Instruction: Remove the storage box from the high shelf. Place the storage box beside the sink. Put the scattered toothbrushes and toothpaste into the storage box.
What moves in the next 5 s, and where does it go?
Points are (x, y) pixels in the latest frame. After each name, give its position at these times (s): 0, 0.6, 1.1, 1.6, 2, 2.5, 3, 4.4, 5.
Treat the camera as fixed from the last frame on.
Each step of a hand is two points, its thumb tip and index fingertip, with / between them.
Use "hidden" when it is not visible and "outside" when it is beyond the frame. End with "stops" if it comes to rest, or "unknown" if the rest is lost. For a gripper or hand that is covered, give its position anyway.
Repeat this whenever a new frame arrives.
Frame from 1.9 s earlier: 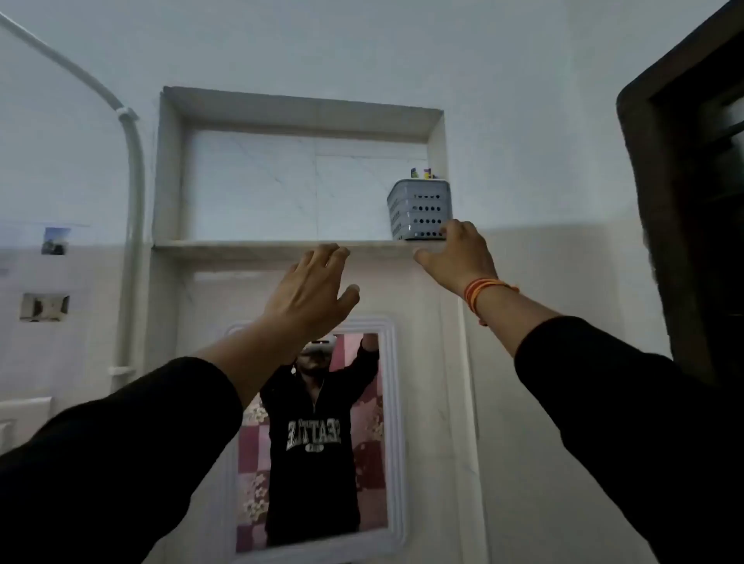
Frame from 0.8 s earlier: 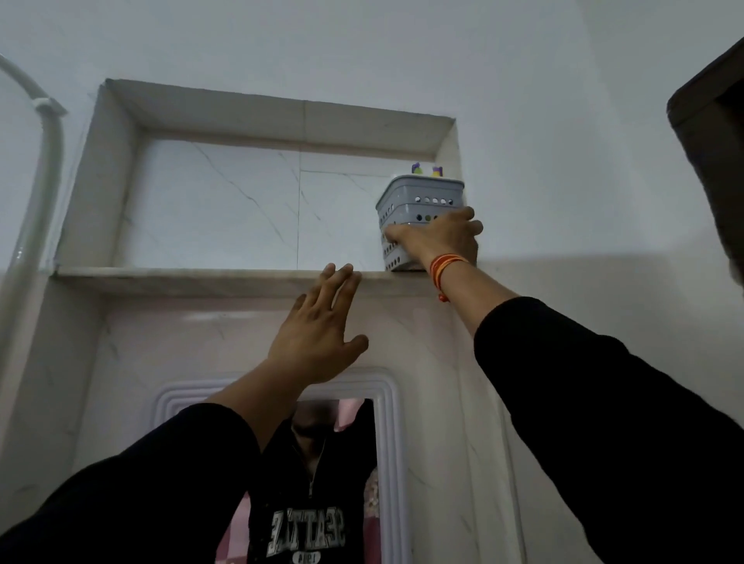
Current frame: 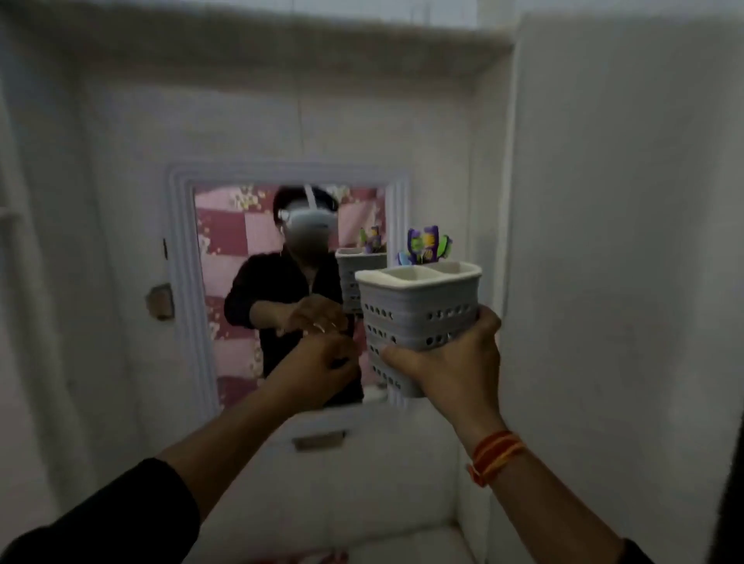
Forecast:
gray perforated storage box: (418, 322) outside outside outside outside outside outside outside outside
red toothpaste tube with blue label: hidden (339, 559) (342, 554) (379, 524) outside outside outside outside outside
red and blue toothpaste tube with white cap: hidden outside outside outside outside outside (321, 545) outside outside
left hand: (352, 365)/(350, 369) outside outside/(326, 551) (379, 531)/(401, 494) outside outside (343, 541)/(336, 529) outside outside
right hand: (380, 352)/(458, 304) outside outside outside outside outside outside outside outside

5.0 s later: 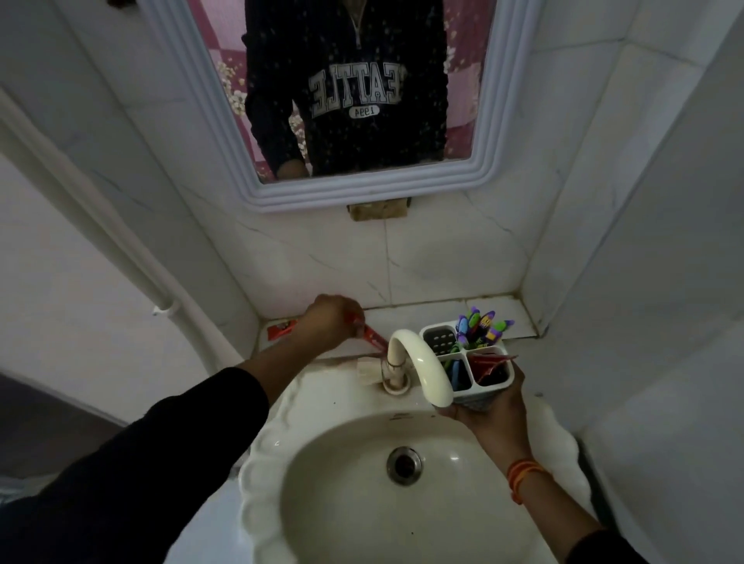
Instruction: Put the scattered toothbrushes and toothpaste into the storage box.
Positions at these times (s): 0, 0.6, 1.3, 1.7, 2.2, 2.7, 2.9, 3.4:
small red toothpaste tube: (369, 334) (454, 374) (449, 367) stops
slim red tube: hidden hidden (358, 322) (402, 311) (472, 376) (458, 380) stops
slim red tube: (325, 326) (325, 326) (325, 326) hidden hidden hidden (294, 330) (393, 314)
left hand: (361, 333)/(362, 324) (457, 351)/(452, 340) (344, 338)/(357, 315) (406, 320)/(398, 307) (467, 366)/(453, 351) (343, 325)/(343, 315) (331, 338)/(334, 319) (400, 320)/(394, 311)

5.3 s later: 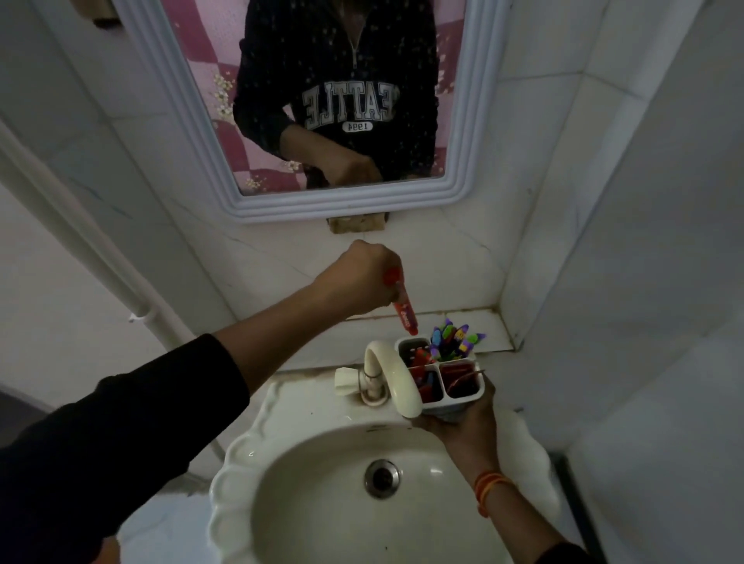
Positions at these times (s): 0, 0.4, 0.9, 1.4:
gray perforated storage box: (441, 376) (442, 379) (473, 329) (477, 314)
slim red tube: (420, 357) (421, 356) (458, 304) (462, 286)
long red toothpaste tube: (402, 303) (412, 350) (455, 293) (463, 277)
left hand: (395, 290)/(396, 283) (425, 303)/(403, 325) (450, 269)/(438, 295) (440, 278)/(439, 293)
right hand: (408, 419)/(457, 366) (419, 418)/(456, 369) (457, 340)/(478, 324) (470, 343)/(504, 311)

